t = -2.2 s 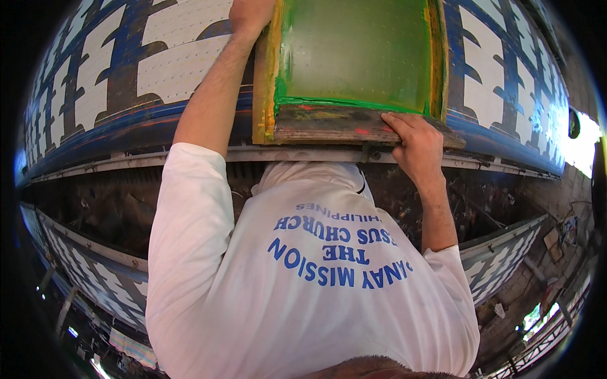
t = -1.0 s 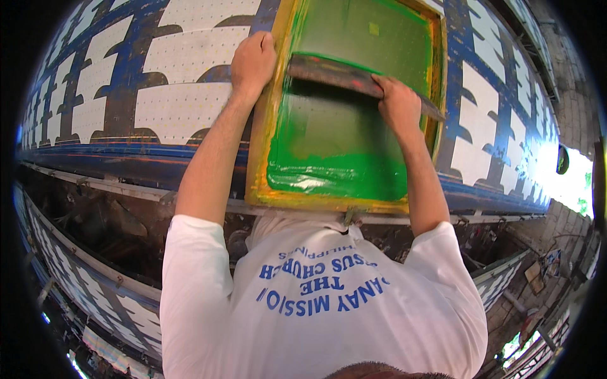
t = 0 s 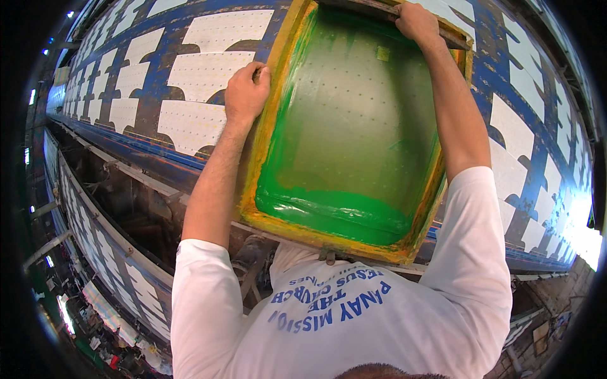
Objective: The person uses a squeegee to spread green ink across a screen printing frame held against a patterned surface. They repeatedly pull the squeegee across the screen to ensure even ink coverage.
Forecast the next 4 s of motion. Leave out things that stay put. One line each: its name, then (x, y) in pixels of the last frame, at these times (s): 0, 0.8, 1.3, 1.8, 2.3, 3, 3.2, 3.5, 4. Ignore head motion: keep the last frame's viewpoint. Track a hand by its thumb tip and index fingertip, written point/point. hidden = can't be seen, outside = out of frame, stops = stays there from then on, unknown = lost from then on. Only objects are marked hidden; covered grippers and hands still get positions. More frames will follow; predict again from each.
wooden screen printing frame with green mesh: (353, 118) (356, 127) (360, 124) (367, 131) (367, 120) (494, 176) (499, 183) (494, 181) (478, 173)
paint-stained wooden squeegee: (396, 16) (336, 216) (328, 228) (325, 233) (319, 230) (452, 261) (460, 263) (455, 261) (465, 267)
left hand: (266, 69)/(263, 67) (275, 59)/(272, 56) (278, 59)/(270, 53) (263, 59)/(254, 56) (250, 57)/(244, 54) (439, 96)/(423, 83) (450, 114)/(436, 101) (444, 118)/(431, 105) (451, 124)/(438, 108)
right hand: (401, 19)/(397, 16) (357, 226)/(351, 210) (343, 241)/(340, 222) (416, 228)/(431, 212) (404, 224)/(427, 202) (499, 247)/(511, 232) (501, 249)/(513, 234) (497, 247)/(508, 232) (465, 282)/(468, 268)

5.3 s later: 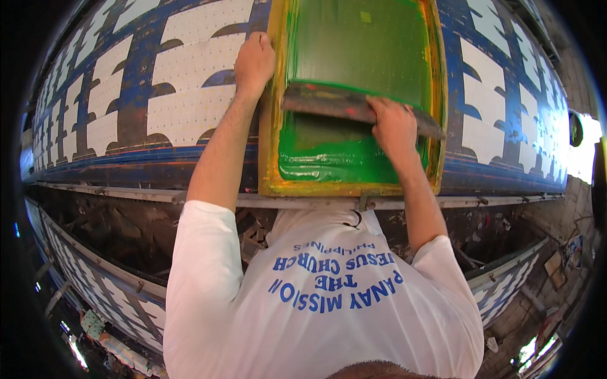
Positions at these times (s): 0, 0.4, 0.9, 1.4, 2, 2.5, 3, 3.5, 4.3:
wooden screen printing frame with green mesh: (358, 74) (353, 74) (351, 74) (350, 81) (358, 78) (357, 72) (366, 72) (372, 71) (480, 103)
paint-stained wooden squeegee: (363, 108) outside outside (362, 1) (363, 165) (359, 177) (351, 180) (349, 185) (471, 187)
left hand: (265, 37)/(264, 38) (259, 37)/(256, 40) (259, 40)/(253, 43) (260, 36)/(255, 39) (266, 30)/(260, 31) (266, 33)/(254, 31) (252, 36)/(243, 37) (244, 34)/(236, 33) (426, 57)/(410, 48)
right hand: (380, 123)/(370, 105) (375, 2)/outside outside (367, 5)/outside (376, 166)/(368, 154) (366, 191)/(360, 173) (425, 146)/(430, 135) (437, 151)/(442, 138) (500, 162)/(503, 154)

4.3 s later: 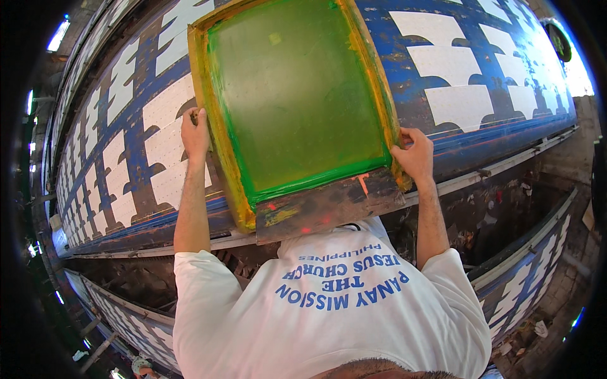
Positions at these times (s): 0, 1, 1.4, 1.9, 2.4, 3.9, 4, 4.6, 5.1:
wooden screen printing frame with green mesh: (294, 97) (301, 106) (301, 109) (295, 104) (294, 108) (301, 104) (301, 101) (327, 75) (438, 71)
paint-stained wooden squeegee: (329, 206) (323, 199) (323, 197) (298, 101) (287, 14) (327, 206) (331, 203) (348, 193) (461, 165)
left hand: (202, 110)/(196, 109) (216, 104)/(209, 103) (219, 103)/(213, 101) (207, 106)/(212, 109) (206, 112)/(206, 116) (213, 107)/(207, 104) (213, 107)/(207, 104) (212, 70)/(206, 68) (360, 52)/(345, 50)
right hand: (394, 146)/(399, 130) (340, 205)/(319, 190) (344, 201)/(319, 184) (307, 106)/(291, 93) (282, 11)/(278, 13) (336, 216)/(324, 195) (349, 195)/(345, 166) (416, 129)/(419, 120) (495, 118)/(494, 105)

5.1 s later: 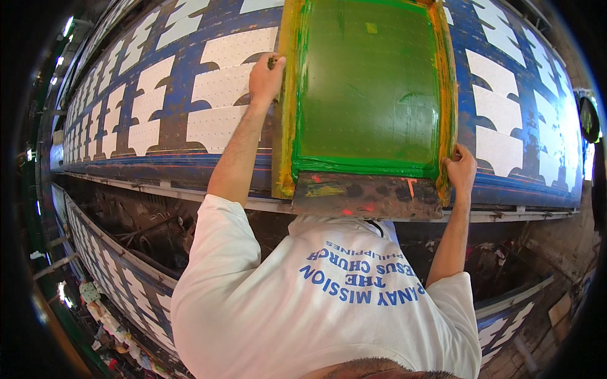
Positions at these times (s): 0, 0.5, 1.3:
paint-stained wooden squeegee: (367, 196) (373, 195) (377, 189)
left hand: (282, 59)/(275, 56) (291, 65)/(284, 62) (298, 66)/(291, 64)
right hand: (445, 159)/(451, 144) (446, 160)/(451, 147) (395, 204)/(383, 184)

